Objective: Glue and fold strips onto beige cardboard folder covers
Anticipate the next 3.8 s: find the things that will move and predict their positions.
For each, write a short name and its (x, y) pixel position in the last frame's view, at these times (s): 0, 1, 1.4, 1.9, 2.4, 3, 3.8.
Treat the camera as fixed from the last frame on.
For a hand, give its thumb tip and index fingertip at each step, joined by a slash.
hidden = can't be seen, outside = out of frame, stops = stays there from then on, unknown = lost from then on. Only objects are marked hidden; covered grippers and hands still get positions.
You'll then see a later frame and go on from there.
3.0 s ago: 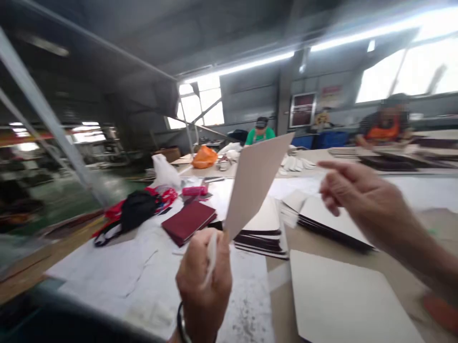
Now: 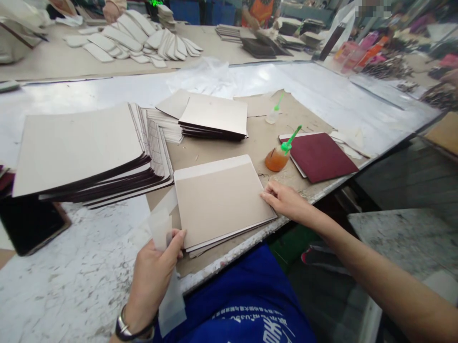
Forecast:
translucent white strip: (166, 267) (166, 245) (169, 259) (168, 266) (170, 263) (169, 262) (170, 268)

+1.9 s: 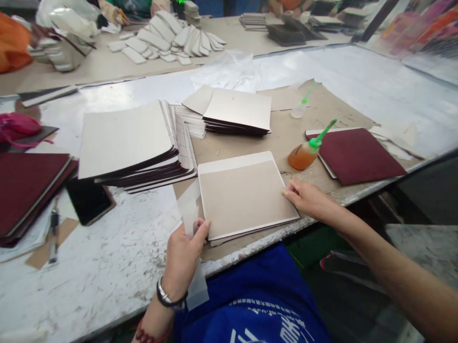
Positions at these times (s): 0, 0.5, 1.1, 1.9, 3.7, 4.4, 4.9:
beige cardboard sheet: (245, 198) (249, 198) (244, 200) (247, 197) (243, 196) (233, 200) (245, 200)
translucent white strip: (193, 250) (195, 247) (194, 246) (195, 252) (226, 229) (217, 233) (167, 216)
left hand: (210, 221)/(207, 233) (210, 220)/(207, 229) (213, 223)/(205, 234) (208, 223)/(207, 230) (208, 228)/(232, 213) (206, 226)/(226, 210) (181, 209)/(190, 207)
right hand: (285, 192)/(292, 197) (285, 191)/(291, 196) (286, 192)/(287, 195) (285, 192)/(289, 197) (292, 196)/(289, 196) (231, 204)/(230, 179) (283, 174)/(279, 163)

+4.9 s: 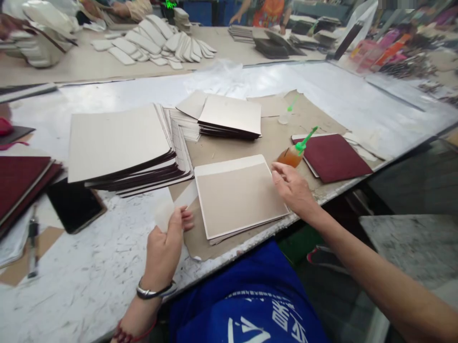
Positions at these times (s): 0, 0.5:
translucent white strip: (166, 217) (188, 212)
left hand: (181, 210)/(188, 208) (202, 215)/(199, 214)
right hand: (274, 174)/(270, 165) (284, 196)/(276, 198)

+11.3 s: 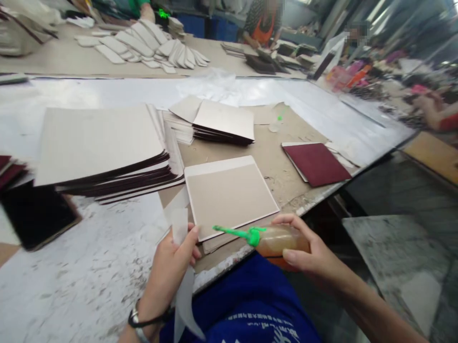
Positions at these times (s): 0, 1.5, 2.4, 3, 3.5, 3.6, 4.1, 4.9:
translucent white strip: (184, 281) (185, 283) (188, 282) (189, 282) (190, 281) (190, 280) (191, 268) (189, 244)
amber glue bottle with green nozzle: (281, 244) (256, 236) (281, 231) (268, 236) (283, 230) (289, 229) (319, 222) (315, 233)
left hand: (202, 226)/(199, 232) (204, 226)/(202, 237) (206, 227)/(203, 236) (208, 227)/(203, 241) (207, 226)/(204, 238) (208, 227)/(203, 240) (210, 227)/(204, 239) (214, 227)/(205, 238)
right hand: (283, 253)/(277, 226) (254, 246)/(254, 223) (276, 239)/(276, 218) (263, 245)/(261, 224) (276, 239)/(276, 218) (280, 237)/(280, 218) (307, 229)/(309, 211) (309, 236)/(297, 221)

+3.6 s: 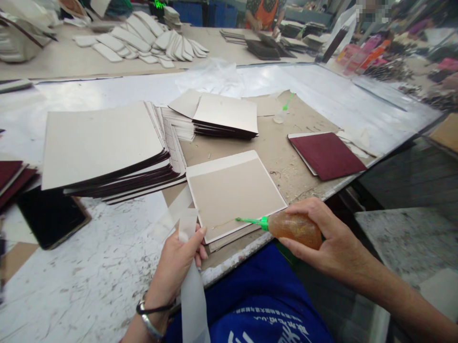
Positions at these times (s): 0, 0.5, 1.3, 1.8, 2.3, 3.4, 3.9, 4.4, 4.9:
translucent white strip: (192, 281) (193, 269) (190, 245) (181, 247) (169, 250) (245, 280) (246, 271) (246, 263) (246, 212)
amber glue bottle with green nozzle: (293, 230) (327, 221) (323, 232) (302, 170) (291, 155) (290, 160) stops
right hand: (285, 236)/(284, 216) (314, 227)/(316, 208) (316, 235)/(302, 219) (306, 160)/(288, 158) (282, 160)/(290, 150) (274, 226)/(275, 243) unknown

